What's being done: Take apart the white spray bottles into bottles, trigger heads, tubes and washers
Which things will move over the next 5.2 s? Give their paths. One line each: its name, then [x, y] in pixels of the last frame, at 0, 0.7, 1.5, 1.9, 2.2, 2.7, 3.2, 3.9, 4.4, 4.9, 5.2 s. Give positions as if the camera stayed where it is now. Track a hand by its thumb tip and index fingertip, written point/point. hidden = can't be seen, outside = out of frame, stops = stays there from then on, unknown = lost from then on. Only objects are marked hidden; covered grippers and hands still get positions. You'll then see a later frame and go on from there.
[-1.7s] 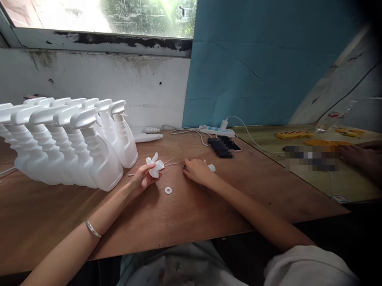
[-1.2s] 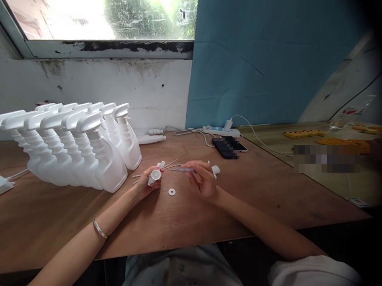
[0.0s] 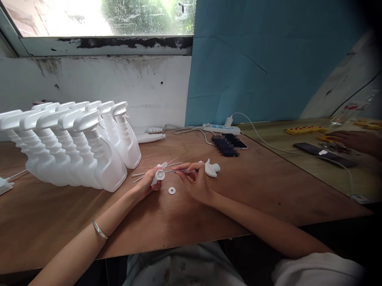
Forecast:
white trigger head: [159, 174] [162, 178] [159, 170] [166, 171] [169, 171] [190, 161] [202, 170] stops
clear-handled screwdriver: [181, 171] [183, 167] [184, 171] [188, 181] [187, 186] stops
white plastic bottle: [129, 145] [129, 145] [129, 145] [129, 145] [129, 145] [129, 145] [129, 145] [128, 145] [166, 140] [177, 161] [173, 163]
white trigger head: [119, 108] [119, 108] [119, 108] [119, 108] [119, 108] [119, 108] [119, 108] [121, 108] [185, 99] [215, 136] [216, 146]
left hand: [163, 166]/[160, 175] [166, 171]/[163, 178] [164, 171]/[157, 168] [165, 170]/[163, 169] [168, 170]/[168, 170] [169, 174]/[172, 174] [171, 179]/[172, 179] [168, 197]/[174, 186] [168, 187]/[169, 177] [166, 175]/[160, 158] [161, 168]/[158, 162]
right hand: [180, 174]/[190, 171] [182, 166]/[192, 161] [183, 165]/[189, 158] [180, 176]/[180, 167] [176, 177]/[170, 167] [190, 157]/[191, 153] [188, 153]/[189, 144] [119, 123]/[126, 123] [175, 100]/[177, 104] [206, 128]/[205, 136] [208, 140]/[205, 146]

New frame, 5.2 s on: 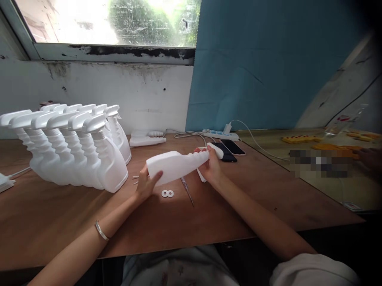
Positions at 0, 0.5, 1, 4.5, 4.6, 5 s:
white plastic bottle: [173, 166] [170, 164] [168, 162] [154, 131] stops
white trigger head: [215, 151] [211, 147] [214, 147] [181, 145] [177, 151] [160, 175]
left hand: [162, 170]/[159, 164] [147, 159]/[154, 163] [144, 158]/[153, 162] [204, 180]/[211, 175] [187, 169]/[192, 153] [163, 179]/[163, 173]
right hand: [208, 145]/[205, 151] [204, 149]/[202, 148] [198, 150]/[201, 149] [187, 146]/[181, 144] [182, 158]/[173, 155] [166, 176]/[164, 175]

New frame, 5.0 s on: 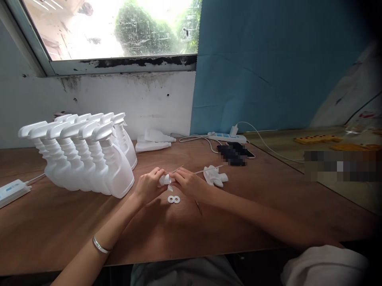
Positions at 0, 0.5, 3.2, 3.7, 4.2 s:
white trigger head: [166, 181] [163, 186] [163, 199] [163, 184] [158, 186]
thin white dip tube: [196, 172] [198, 172] [176, 178] stops
left hand: [169, 185]/[168, 178] [163, 189]/[166, 183] [170, 203]/[169, 198] [168, 189]/[168, 183] [169, 188]/[161, 186]
right hand: [172, 181]/[170, 180] [171, 186]/[171, 190] unknown

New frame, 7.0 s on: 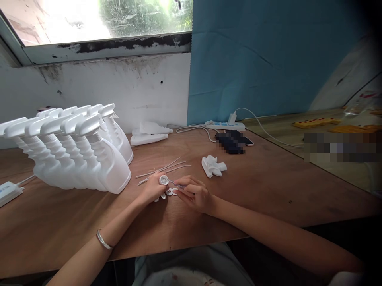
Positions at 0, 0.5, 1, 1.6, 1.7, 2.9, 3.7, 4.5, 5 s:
clear-handled screwdriver: [180, 187] [181, 185] [186, 170] [184, 171] [184, 172] [176, 178] [179, 180] stops
white trigger head: [164, 182] [164, 182] [162, 185] [164, 189] [164, 189] [174, 153] [203, 157] [210, 163] [210, 163]
left hand: [166, 186]/[165, 185] [166, 187]/[165, 185] [164, 190]/[163, 189] [163, 191]/[164, 191] [163, 191]/[163, 192] [183, 148]/[181, 149] [209, 158]/[206, 154] [203, 153]/[202, 142] [90, 109]/[74, 96]
right hand: [177, 192]/[183, 195] [179, 189]/[185, 192] [184, 169]/[196, 165] [183, 171]/[193, 165] [183, 171]/[192, 166] [178, 181]/[184, 177] [184, 177]/[184, 177] unknown

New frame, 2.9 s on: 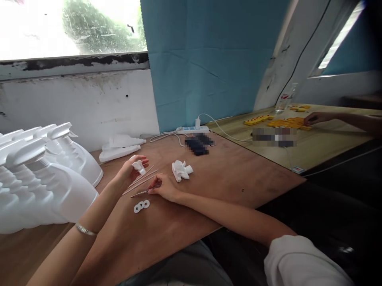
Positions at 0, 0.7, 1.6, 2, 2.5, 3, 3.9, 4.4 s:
white trigger head: [139, 166] [170, 164] [178, 169] stops
white plastic bottle: [67, 195] [67, 195] [67, 195] [67, 195] [70, 191] [116, 160] [84, 164] hidden
white trigger head: [27, 155] [27, 155] [27, 155] [27, 155] [36, 147] outside outside hidden
left hand: [147, 159]/[147, 160] [175, 164]/[173, 161] [165, 162]/[164, 151] [22, 137]/[0, 125] [54, 153]/[47, 133] [29, 133]/[5, 120] [17, 128]/[9, 109] unknown
right hand: [147, 193]/[153, 187] [153, 187]/[153, 187] unknown

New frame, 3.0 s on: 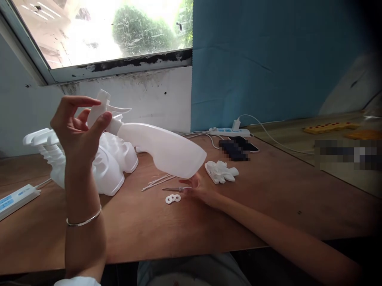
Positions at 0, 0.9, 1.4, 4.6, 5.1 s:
white plastic bottle: [166, 150] [142, 149] hidden [181, 136] [180, 134]
white trigger head: [103, 111] [80, 88] hidden hidden [139, 124]
left hand: [115, 118]/[105, 106] [107, 113]/[104, 98] unknown
right hand: [183, 190]/[180, 168] [225, 135]/[226, 134] [212, 139]/[211, 137] [190, 139]/[191, 135] [161, 133]/[161, 134]

